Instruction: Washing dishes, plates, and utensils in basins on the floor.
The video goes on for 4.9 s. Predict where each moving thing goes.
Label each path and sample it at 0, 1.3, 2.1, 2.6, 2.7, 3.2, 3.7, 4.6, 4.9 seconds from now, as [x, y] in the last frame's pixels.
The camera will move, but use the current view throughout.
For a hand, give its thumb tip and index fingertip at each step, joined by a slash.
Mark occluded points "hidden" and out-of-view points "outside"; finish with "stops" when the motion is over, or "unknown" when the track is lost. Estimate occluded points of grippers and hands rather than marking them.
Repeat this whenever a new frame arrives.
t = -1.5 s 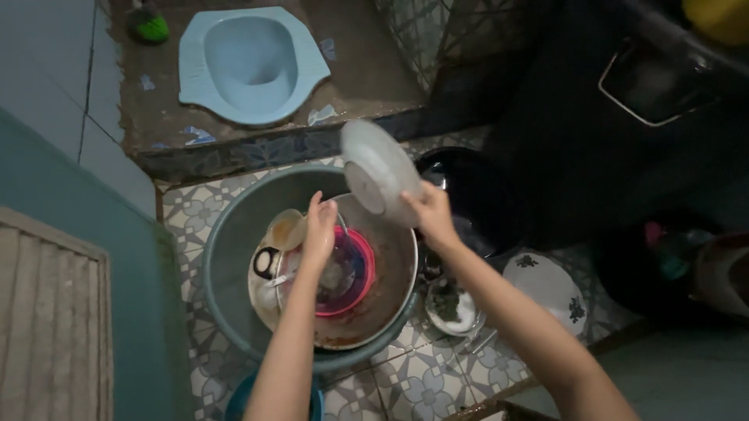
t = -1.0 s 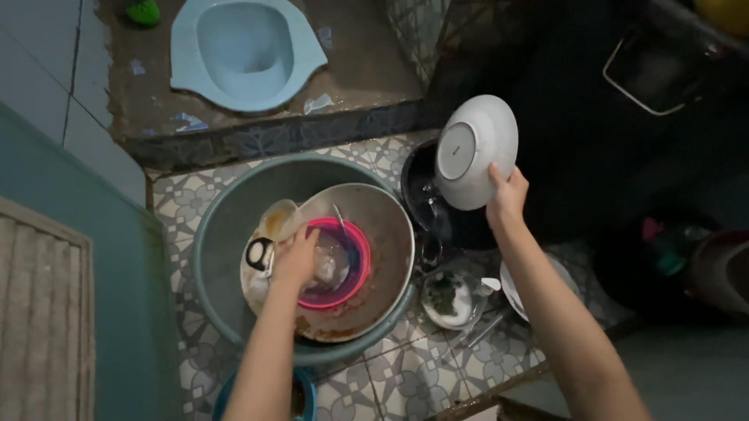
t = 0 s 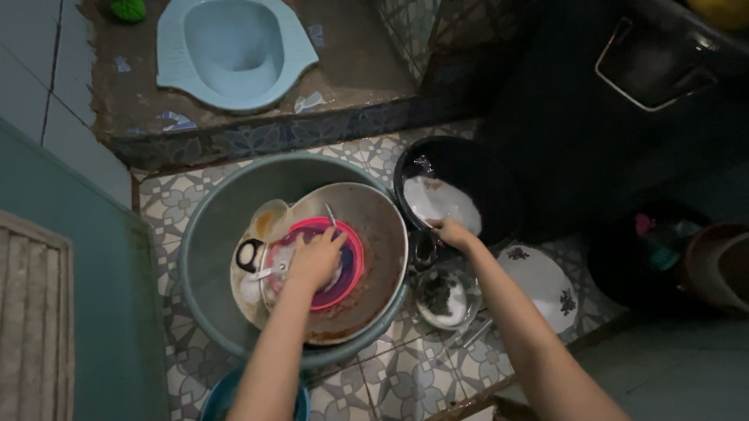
translucent purple plate: [322, 265] [309, 264] [313, 262] [323, 251] [326, 249] [329, 232] [330, 220] [346, 234] [351, 236]
left hand: [336, 255]/[343, 235] [299, 270]/[306, 254] [296, 281]/[299, 256] [296, 276]/[306, 256] [299, 271]/[307, 254] [287, 237]/[282, 233] [271, 204]/[291, 200] [308, 210]/[311, 213] [309, 215]/[317, 205]
right hand: [433, 230]/[425, 221] [335, 255]/[343, 252] [344, 256]/[354, 253] [357, 234]/[356, 224] [356, 230]/[354, 221] [369, 197]/[358, 181] [374, 194]/[372, 184] [361, 187]/[356, 202] [319, 229]/[315, 224]

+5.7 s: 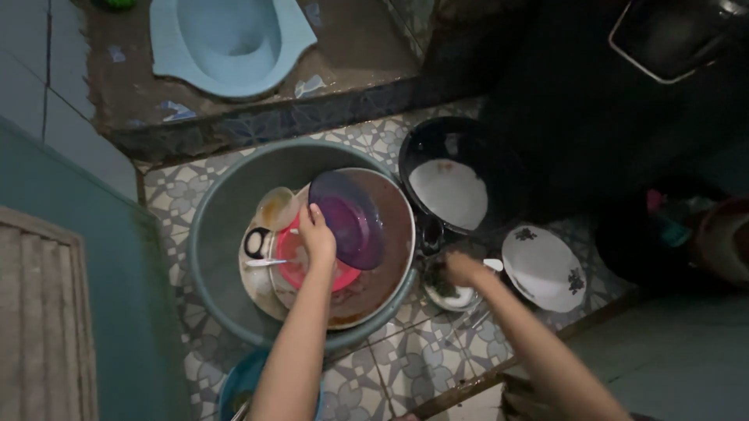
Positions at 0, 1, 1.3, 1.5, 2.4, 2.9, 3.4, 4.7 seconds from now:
translucent purple plate: [348, 220] [334, 235] [337, 233] [337, 229] [341, 226] [351, 225] [347, 229] [344, 223]
dark green scouring sponge: [441, 280] [452, 271] [450, 266] [454, 260] [317, 194] [310, 190] [309, 208] [323, 183]
left hand: [312, 203]/[309, 197] [298, 221]/[296, 216] [303, 219]/[297, 212] [301, 215]/[298, 209] [289, 224]/[298, 219] [291, 221]/[301, 214] [285, 227]/[296, 220] [287, 223]/[301, 212]
right hand: [447, 275]/[444, 261] [442, 269]/[453, 269] [447, 263]/[456, 256] [449, 264]/[456, 252] [327, 215]/[333, 191] [322, 213]/[329, 190] [314, 228]/[321, 203] [333, 200]/[330, 162]

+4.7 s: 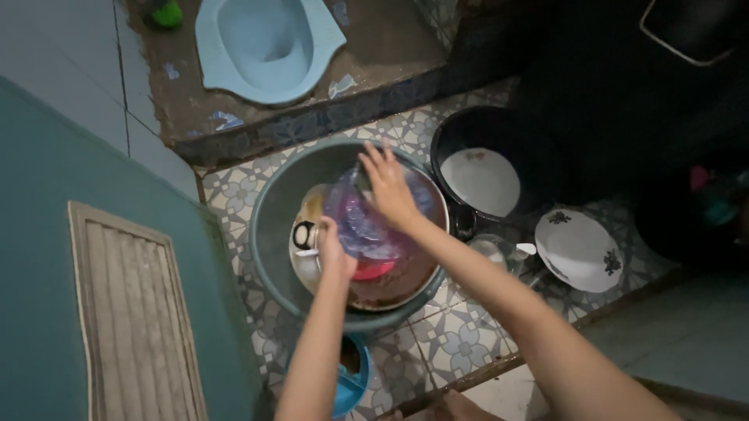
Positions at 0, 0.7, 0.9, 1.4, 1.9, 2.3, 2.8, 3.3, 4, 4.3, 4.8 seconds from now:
translucent purple plate: [377, 212] [382, 203] [373, 200] [392, 193] [397, 202] [367, 219] [368, 228] [390, 224] [374, 244] [361, 234] [357, 242]
dark green scouring sponge: [365, 179] [349, 207] [377, 203] [415, 196] [441, 194] [416, 201] [367, 241] [352, 218] [341, 271] [389, 229] [394, 208]
left hand: [323, 214]/[335, 203] [330, 207]/[339, 198] [343, 198]/[331, 185] [426, 209]/[387, 174] [341, 208]/[343, 207] [325, 220]/[328, 216] [344, 236]/[335, 233] [361, 240]/[350, 232] [317, 265]/[340, 247] [321, 265]/[337, 244] [309, 270]/[321, 255]
right hand: [366, 191]/[362, 154] [366, 225]/[340, 192] [376, 215]/[369, 181] [413, 181]/[403, 182] [434, 174]/[419, 179] [415, 183]/[410, 188] [364, 227]/[356, 216] [349, 211]/[350, 207] [354, 298]/[344, 286] [383, 245]/[375, 233] [387, 209]/[384, 200]

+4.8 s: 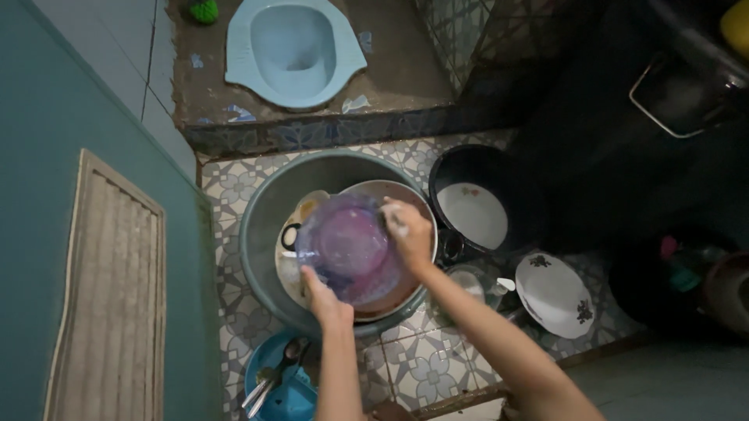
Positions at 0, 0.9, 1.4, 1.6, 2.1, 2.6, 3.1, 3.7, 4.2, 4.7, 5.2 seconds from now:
translucent purple plate: [350, 249] [352, 259] [353, 255] [360, 246] [370, 248] [377, 257] [353, 245] [351, 235] [384, 244] [356, 235] [356, 235]
dark green scouring sponge: [392, 219] [367, 221] [364, 218] [340, 257] [338, 241] [355, 214] [362, 239] [369, 225] [352, 213] [384, 212] [378, 211]
left hand: [299, 268]/[312, 256] [308, 256]/[319, 255] [303, 256]/[314, 249] [313, 255]/[317, 252] [322, 249]/[331, 245] [331, 242]/[332, 236] [298, 256]/[308, 241] [300, 254]/[317, 244] [336, 236]/[346, 234] [306, 245]/[320, 235] [324, 232]/[329, 231]
right hand: [385, 219]/[384, 210] [360, 228]/[353, 211] [359, 227]/[353, 215] [344, 259]/[339, 249] [346, 252]/[342, 242] [354, 217]/[352, 209] [367, 254]/[361, 243] [373, 237]/[369, 222] [354, 219]/[350, 207] [377, 222]/[371, 208] [373, 216]/[367, 199]

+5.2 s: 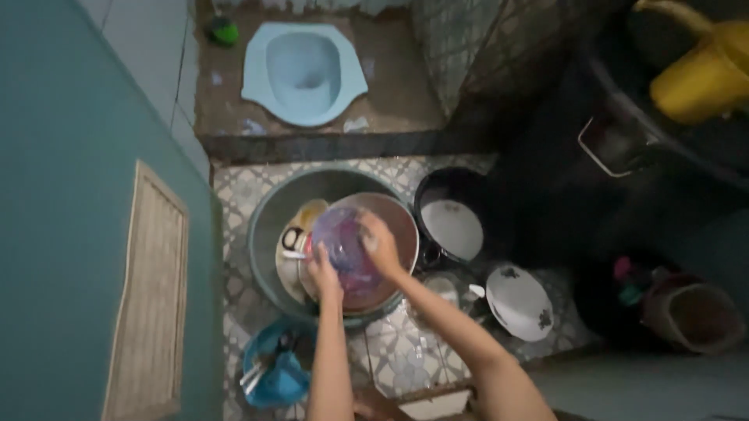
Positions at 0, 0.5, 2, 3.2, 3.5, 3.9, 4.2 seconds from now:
translucent purple plate: [346, 250] [346, 241] [343, 236] [329, 240] [332, 240] [342, 243] [342, 242]
dark green scouring sponge: [365, 232] [377, 239] [318, 251] [334, 263] [374, 255] [444, 267] [448, 296]
left hand: [318, 246]/[323, 244] [367, 253]/[361, 256] [302, 251]/[316, 242] [291, 254]/[307, 240] [293, 251]/[306, 238] [303, 253]/[311, 244] [305, 254]/[310, 246]
right hand: [361, 236]/[357, 221] [376, 209]/[363, 210] [318, 256]/[316, 232] [335, 276]/[323, 258] [376, 264]/[371, 249] [441, 266]/[447, 267] [435, 290]/[440, 297]

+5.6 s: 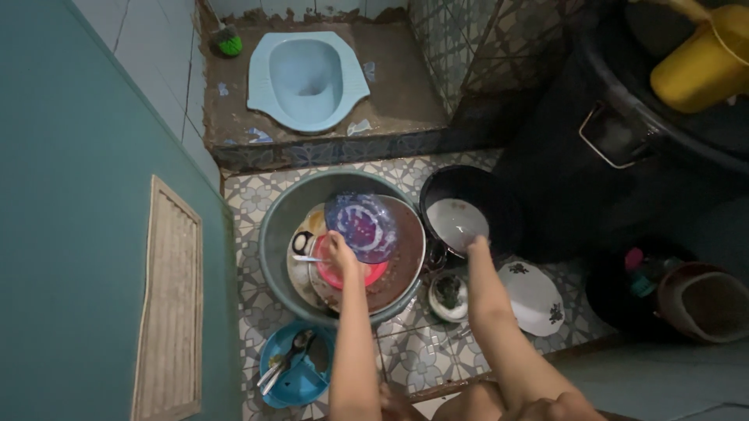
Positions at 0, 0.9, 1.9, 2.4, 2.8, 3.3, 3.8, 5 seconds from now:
translucent purple plate: [362, 228] [357, 240] [376, 236] [364, 241] [378, 247] [355, 245] [374, 239] [364, 245]
left hand: [331, 229]/[335, 225] [323, 245]/[334, 233] [369, 248]/[378, 232] [371, 251]/[378, 232] [387, 263]/[397, 246] [376, 257]/[380, 244] [348, 247]/[346, 236] [334, 257]/[327, 255]
right hand: [463, 216]/[457, 214] [320, 239]/[325, 249] [398, 207]/[393, 221] [435, 201]/[429, 202] [459, 213]/[450, 217] [384, 257]/[364, 231] [407, 236]/[398, 221] [381, 255]/[372, 262]

